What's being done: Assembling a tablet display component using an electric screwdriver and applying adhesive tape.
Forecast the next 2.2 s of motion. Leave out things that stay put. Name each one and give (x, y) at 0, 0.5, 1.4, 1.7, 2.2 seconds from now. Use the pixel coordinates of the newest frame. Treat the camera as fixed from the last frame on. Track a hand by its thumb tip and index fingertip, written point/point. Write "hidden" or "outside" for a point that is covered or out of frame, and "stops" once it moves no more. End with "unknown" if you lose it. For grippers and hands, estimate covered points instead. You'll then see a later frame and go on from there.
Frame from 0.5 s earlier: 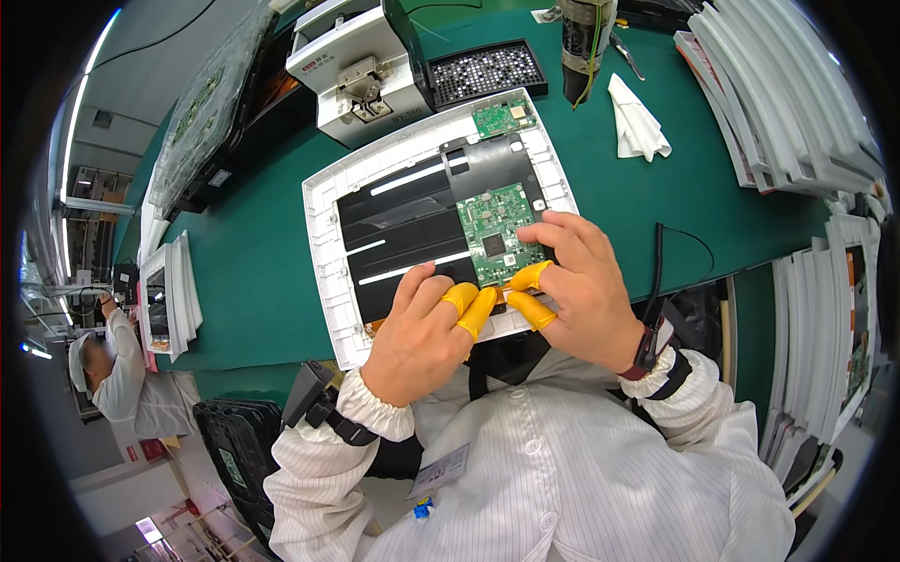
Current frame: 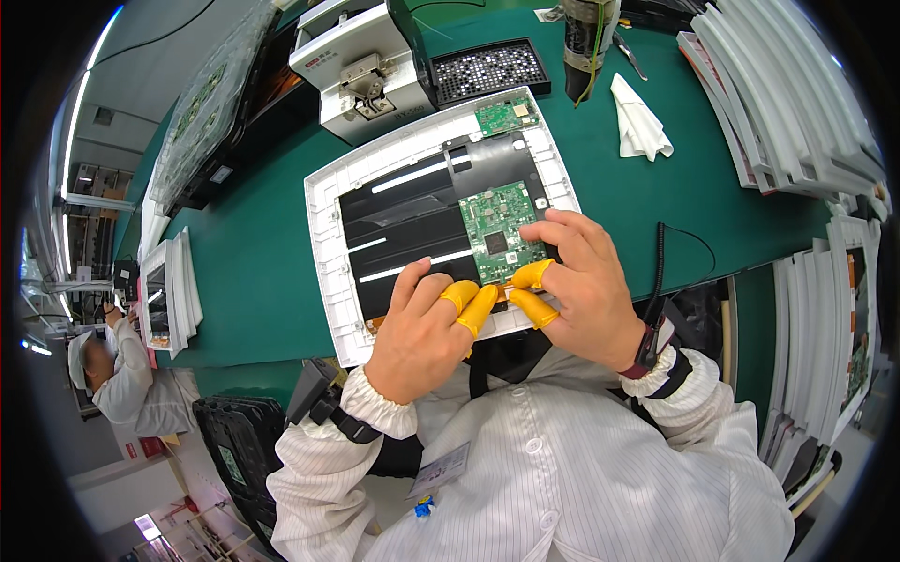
left hand: (465, 327)/(475, 302) (472, 326)/(481, 305) (470, 323)/(467, 318) (465, 324)/(462, 322) (465, 329)/(468, 313)

